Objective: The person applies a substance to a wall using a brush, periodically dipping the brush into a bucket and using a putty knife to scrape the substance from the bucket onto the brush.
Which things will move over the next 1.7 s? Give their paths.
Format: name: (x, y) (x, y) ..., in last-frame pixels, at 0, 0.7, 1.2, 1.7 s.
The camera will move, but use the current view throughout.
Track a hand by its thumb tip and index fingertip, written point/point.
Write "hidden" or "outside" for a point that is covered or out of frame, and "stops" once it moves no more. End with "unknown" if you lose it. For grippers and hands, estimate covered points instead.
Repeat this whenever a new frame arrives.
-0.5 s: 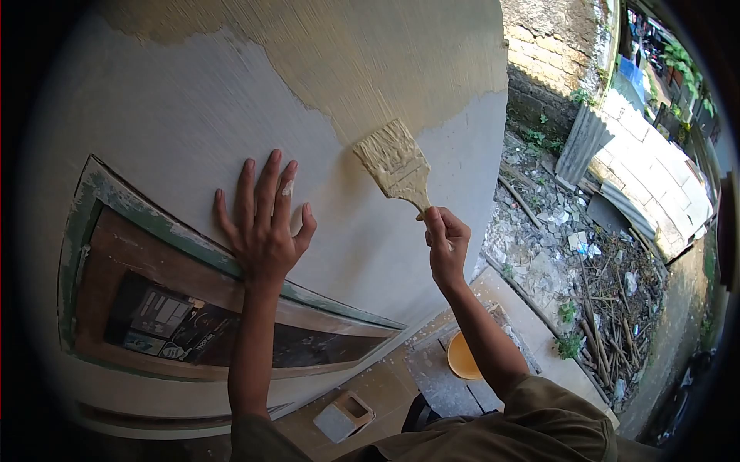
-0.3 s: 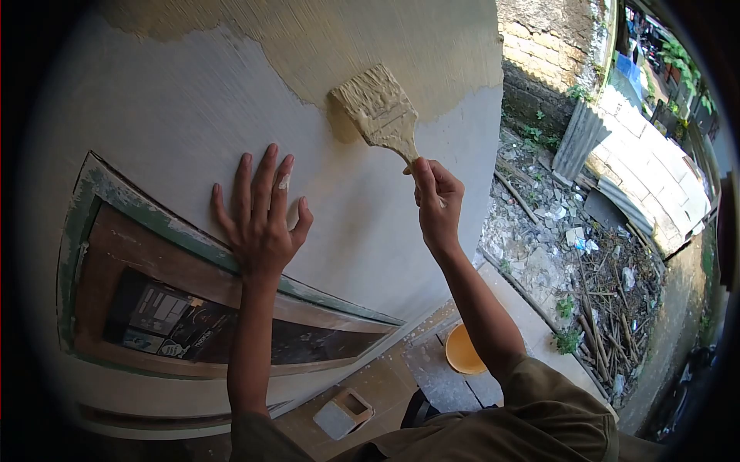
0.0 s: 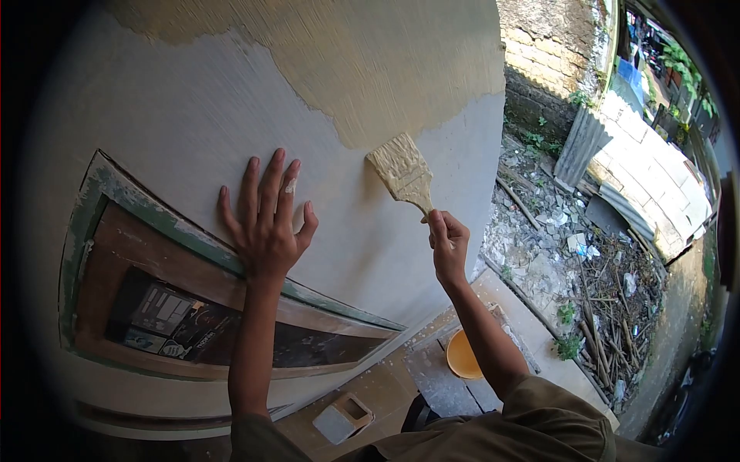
wide paint-covered brush: (405, 176) (401, 168) (414, 176) (415, 155)
right hand: (433, 209)/(419, 220) (433, 207)/(419, 219) (442, 207)/(429, 220) (446, 191)/(433, 205)

